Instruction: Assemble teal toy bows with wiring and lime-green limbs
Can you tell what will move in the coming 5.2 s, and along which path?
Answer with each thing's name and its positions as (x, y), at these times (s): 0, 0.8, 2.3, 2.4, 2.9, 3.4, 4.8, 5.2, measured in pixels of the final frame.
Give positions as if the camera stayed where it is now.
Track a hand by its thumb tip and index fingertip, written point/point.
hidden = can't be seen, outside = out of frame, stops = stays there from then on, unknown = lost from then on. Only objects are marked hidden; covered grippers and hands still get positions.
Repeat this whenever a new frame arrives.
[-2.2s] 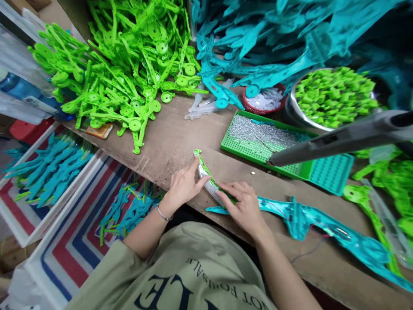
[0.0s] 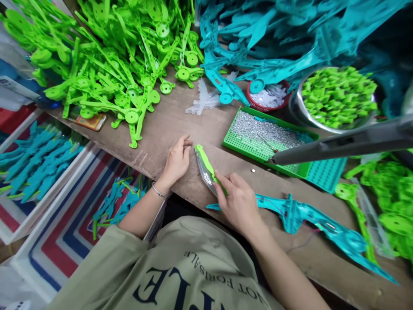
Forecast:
teal toy bow body: (290, 212) (290, 212) (290, 212) (290, 212) (290, 212) (303, 216) (284, 207) (291, 207)
clear plastic limb insert: (205, 175) (205, 175) (205, 175) (205, 175) (204, 174) (207, 176) (231, 176) (234, 173)
lime-green limb cover half: (208, 166) (207, 166) (215, 177) (215, 178) (213, 175) (216, 177) (235, 172) (238, 169)
left hand: (188, 148)/(191, 136) (199, 151)/(198, 140) (207, 151)/(200, 147) (210, 159)/(202, 153) (232, 191)/(219, 182) (240, 205)/(224, 190) (241, 235)/(256, 213) (240, 241)/(258, 220)
right hand: (215, 182)/(212, 173) (212, 179)/(209, 175) (203, 167)/(202, 170) (202, 168)/(202, 170) (203, 168)/(204, 170) (204, 167)/(203, 169) (230, 165)/(251, 185) (229, 166)/(247, 186)

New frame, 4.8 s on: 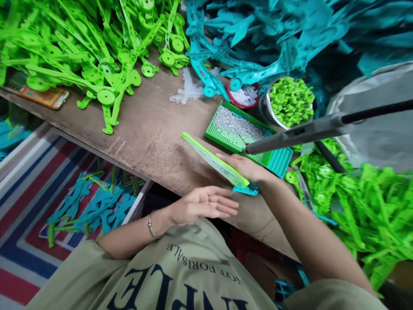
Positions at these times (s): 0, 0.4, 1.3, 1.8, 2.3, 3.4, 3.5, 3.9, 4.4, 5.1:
teal toy bow body: (253, 189) (258, 187) (252, 190) (260, 194) (252, 177) stops
clear plastic limb insert: (212, 164) (214, 162) (214, 166) (194, 174) (196, 170) (192, 162) stops
lime-green limb cover half: (216, 160) (219, 158) (216, 161) (197, 165) (198, 163) stops
grey electric screwdriver: (298, 136) (298, 136) (298, 136) (298, 136) (298, 136) (307, 130) (302, 130) (293, 128) (311, 178) (256, 183)
left hand: (222, 214)/(233, 194) (220, 220)/(234, 201) (221, 204)/(226, 188) (199, 157)/(193, 158) (198, 155)/(189, 150) (209, 196)/(211, 170) (208, 196)/(211, 170) (210, 195)/(213, 171) (213, 196)/(215, 174) (210, 193)/(215, 176)
right hand: (212, 154)/(228, 172) (212, 154)/(225, 173) (212, 156)/(224, 175) (207, 165)/(209, 177) (208, 161)/(211, 169) (270, 119)/(274, 119) (265, 119)/(270, 120) (261, 119)/(264, 121) (260, 164)/(266, 158) (215, 187)/(219, 180)

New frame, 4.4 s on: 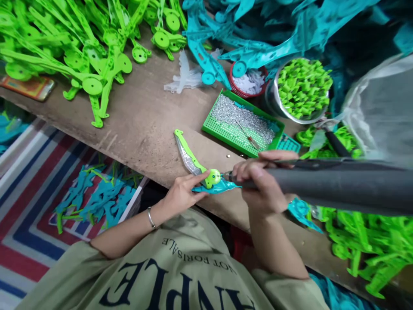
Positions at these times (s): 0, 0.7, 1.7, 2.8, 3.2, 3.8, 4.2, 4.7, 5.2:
grey electric screwdriver: (316, 183) (252, 184) (285, 103) (221, 145) (304, 111) (288, 105) (270, 91) (192, 89) (158, 79)
right hand: (257, 164)/(265, 157) (207, 187)/(212, 179) (244, 102)/(254, 102) (185, 153)/(196, 152) (258, 107)/(268, 106) (247, 106)/(257, 106) (221, 102)/(225, 110) (176, 106)/(186, 104) (159, 116)/(166, 113)

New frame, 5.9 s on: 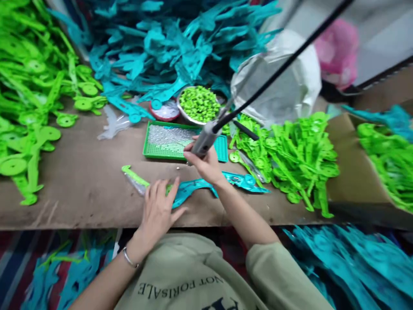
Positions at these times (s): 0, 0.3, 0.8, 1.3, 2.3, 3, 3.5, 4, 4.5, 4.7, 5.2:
teal toy bow body: (210, 184) (210, 184) (210, 184) (210, 184) (187, 191) (183, 192) (169, 190) (163, 191) (156, 187) stops
clear plastic limb insert: (136, 186) (136, 186) (136, 186) (136, 186) (112, 196) (110, 194) (89, 196) (79, 198) (96, 169) stops
lime-green limb cover half: (140, 180) (140, 180) (140, 180) (140, 180) (119, 191) (117, 188) (96, 190) (86, 192) (105, 166) stops
grey electric screwdriver: (205, 140) (197, 130) stops
lime-green limb base half: hidden hidden hidden hidden (252, 171) (248, 181) (235, 181) (225, 187) stops
thin red and blue wire: hidden hidden (216, 206) (216, 206) (216, 206) (216, 206) (216, 206) (216, 206) (194, 227) (205, 209) (212, 200)
left hand: (181, 203)/(177, 180) (176, 197)/(176, 177) (160, 202)/(160, 181) (157, 202)/(161, 181) (168, 197)/(172, 179) (165, 198)/(168, 178) (150, 197)/(153, 177) (146, 196)/(147, 177) (183, 266)/(190, 262) (206, 245)/(209, 223) (217, 197)/(214, 194)
right hand: (183, 155)/(189, 141) (225, 170)/(219, 157) (265, 175)/(260, 173) (262, 149)/(265, 145) (236, 181)/(234, 177) (232, 191)/(229, 189) (223, 206)/(219, 209) (209, 237)/(207, 241) (228, 198)/(218, 202) (223, 196)/(211, 200) (220, 207)/(218, 206)

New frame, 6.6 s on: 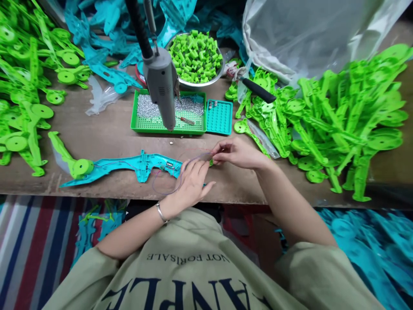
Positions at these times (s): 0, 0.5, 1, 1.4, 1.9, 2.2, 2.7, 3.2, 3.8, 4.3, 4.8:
lime-green limb base half: (210, 162) (207, 171) (205, 173) (208, 170) (210, 171) (210, 171) (216, 167) (216, 166) (221, 163) stops
thin red and blue wire: (205, 156) (201, 166) (200, 166) (200, 167) (205, 173) (205, 174) (209, 172) (211, 168) (218, 165) stops
left hand: (213, 182)/(212, 165) (209, 190)/(206, 178) (210, 191)/(210, 176) (210, 192)/(211, 172) (210, 205)/(216, 192) (202, 201)/(215, 195) (205, 173)/(206, 173) (200, 179)/(209, 172) (202, 179)/(206, 180) (205, 179)/(207, 181) (206, 179)/(207, 180)
right hand: (211, 159)/(211, 158) (210, 169)/(207, 166) (210, 168)/(206, 167) (215, 169)/(206, 163) (213, 172)/(204, 168) (218, 177)/(205, 173) (216, 174)/(213, 173) (217, 168)/(218, 171) (226, 165)/(224, 164) (227, 163)/(225, 161) (230, 162)/(228, 160)

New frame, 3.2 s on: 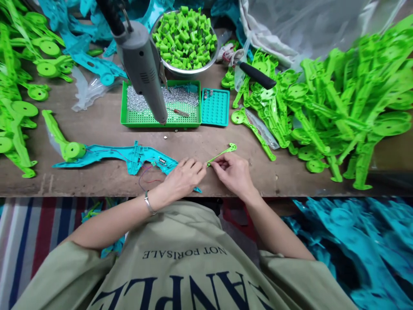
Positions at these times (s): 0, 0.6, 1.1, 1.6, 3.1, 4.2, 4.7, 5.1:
lime-green limb base half: (212, 160) (217, 158) (214, 158) (215, 157) (215, 158) (215, 158) (214, 158) (204, 165)
thin red and blue wire: (208, 163) (215, 159) (214, 159) (215, 157) (215, 158) (215, 158) (217, 158) (201, 165)
left hand: (197, 174)/(206, 166) (199, 174)/(203, 175) (201, 174)/(204, 175) (203, 174)/(204, 174) (204, 174)/(205, 174) (204, 174)/(205, 175) (195, 167)/(205, 163) (205, 184)/(193, 176)
right hand: (214, 163)/(215, 165) (223, 159)/(221, 158) (224, 157)/(222, 154) (227, 156)/(225, 153) (228, 154)/(224, 153) (225, 163)/(219, 157) (231, 159)/(229, 151) (215, 161)/(208, 160)

